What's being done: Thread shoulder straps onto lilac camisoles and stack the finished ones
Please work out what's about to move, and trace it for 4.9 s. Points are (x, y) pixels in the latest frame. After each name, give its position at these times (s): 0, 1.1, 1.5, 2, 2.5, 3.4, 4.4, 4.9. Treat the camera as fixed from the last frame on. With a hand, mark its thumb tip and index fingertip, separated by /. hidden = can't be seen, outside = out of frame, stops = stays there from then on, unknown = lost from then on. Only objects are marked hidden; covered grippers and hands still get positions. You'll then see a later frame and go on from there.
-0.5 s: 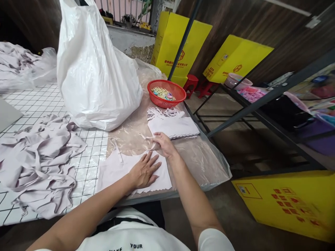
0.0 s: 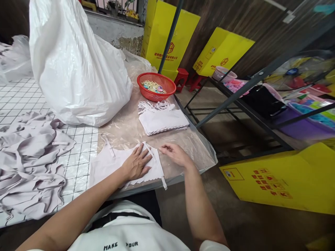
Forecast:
left hand: (151, 168)/(153, 157) (151, 168)/(154, 155) (146, 161)/(148, 156) (139, 156)/(139, 154) (139, 149)/(139, 152) (142, 156)/(139, 157) stops
right hand: (167, 154)/(164, 154) (173, 182)/(171, 186) (152, 133)/(156, 135) (141, 149)/(144, 146) (142, 148)/(144, 150) (145, 151)/(148, 153) stops

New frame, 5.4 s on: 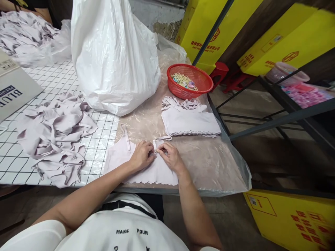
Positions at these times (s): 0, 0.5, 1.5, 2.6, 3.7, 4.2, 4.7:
lilac camisole with scalloped hem: (141, 167) (140, 168) (208, 74) (212, 106) (196, 121) (198, 118) (189, 118)
left hand: (155, 155)/(154, 155) (109, 170)/(101, 175) (175, 73)/(175, 68) (186, 80)/(192, 75) (178, 129)/(177, 127) (195, 122)/(197, 120) (204, 128)/(204, 122)
right hand: (157, 149)/(160, 151) (169, 176)/(177, 184) (231, 78)/(236, 77) (245, 90)/(254, 89) (222, 128)/(221, 126) (215, 103)/(213, 106) (198, 109)/(203, 112)

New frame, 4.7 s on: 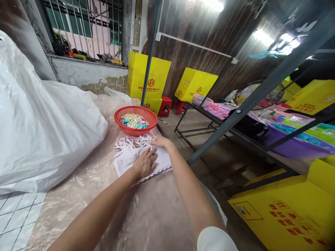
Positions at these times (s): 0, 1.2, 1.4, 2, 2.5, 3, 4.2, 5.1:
lilac camisole with scalloped hem: (141, 158) (141, 160) (142, 158) (152, 156) (146, 155) stops
left hand: (157, 163)/(157, 156) (157, 164)/(158, 156) (157, 164)/(158, 156) (149, 155)/(152, 155) outside outside outside outside
right hand: (149, 144)/(153, 145) (147, 143)/(150, 143) (151, 129)/(151, 128) (153, 145)/(151, 140) (133, 166)/(133, 156) outside outside (99, 221)/(107, 211)

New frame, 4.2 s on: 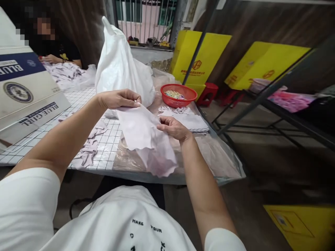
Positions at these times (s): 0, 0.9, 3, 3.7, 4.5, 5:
lilac camisole with scalloped hem: (147, 136) (134, 143) (154, 73) (137, 151) (133, 151) (136, 154)
left hand: (144, 106)/(135, 109) (118, 132)/(117, 131) (107, 55)/(107, 67) (110, 148)/(113, 150) (107, 146)/(108, 147) (126, 136)/(124, 135)
right hand: (154, 127)/(154, 127) (155, 137)/(159, 136) (190, 72)/(188, 69) (161, 160)/(160, 163) (141, 161)/(140, 161) (129, 133)/(130, 135)

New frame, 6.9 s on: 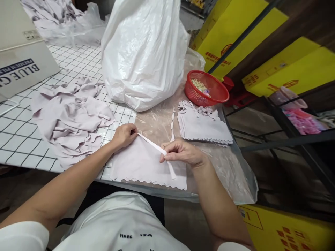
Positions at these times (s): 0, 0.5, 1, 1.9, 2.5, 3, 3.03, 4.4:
lilac camisole with scalloped hem: (149, 163) (150, 165) (150, 165) (156, 166) (149, 164) stops
left hand: (136, 133)/(135, 135) (137, 133)/(135, 134) (132, 132)/(135, 130) (161, 133)/(155, 132) (138, 146)/(136, 144) (137, 147)/(136, 148) stops
right hand: (164, 159)/(161, 162) (173, 165)/(164, 153) (167, 159)/(167, 158) (167, 139)/(162, 143) (144, 140)/(146, 138) (142, 145)/(142, 143) (142, 145)/(142, 144) (143, 146)/(144, 146)

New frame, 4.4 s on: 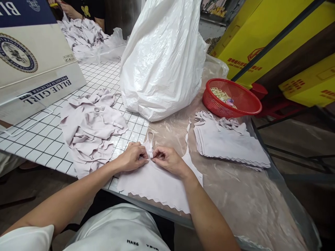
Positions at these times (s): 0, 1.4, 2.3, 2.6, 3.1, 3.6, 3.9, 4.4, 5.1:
left hand: (148, 160)/(145, 162) (155, 123)/(155, 121) (190, 180)/(194, 169) (189, 181)/(196, 167) (186, 180)/(195, 168) (187, 179)/(198, 165) (188, 181)/(197, 165) (189, 182)/(196, 167) (175, 174)/(175, 172)
right hand: (152, 159)/(154, 159) (148, 155)/(153, 152) (185, 149)/(185, 148) (188, 142)/(191, 146) (209, 237)/(196, 206) (191, 177)/(195, 183) (205, 220)/(202, 224) (227, 221)/(211, 214) (190, 167)/(189, 166)

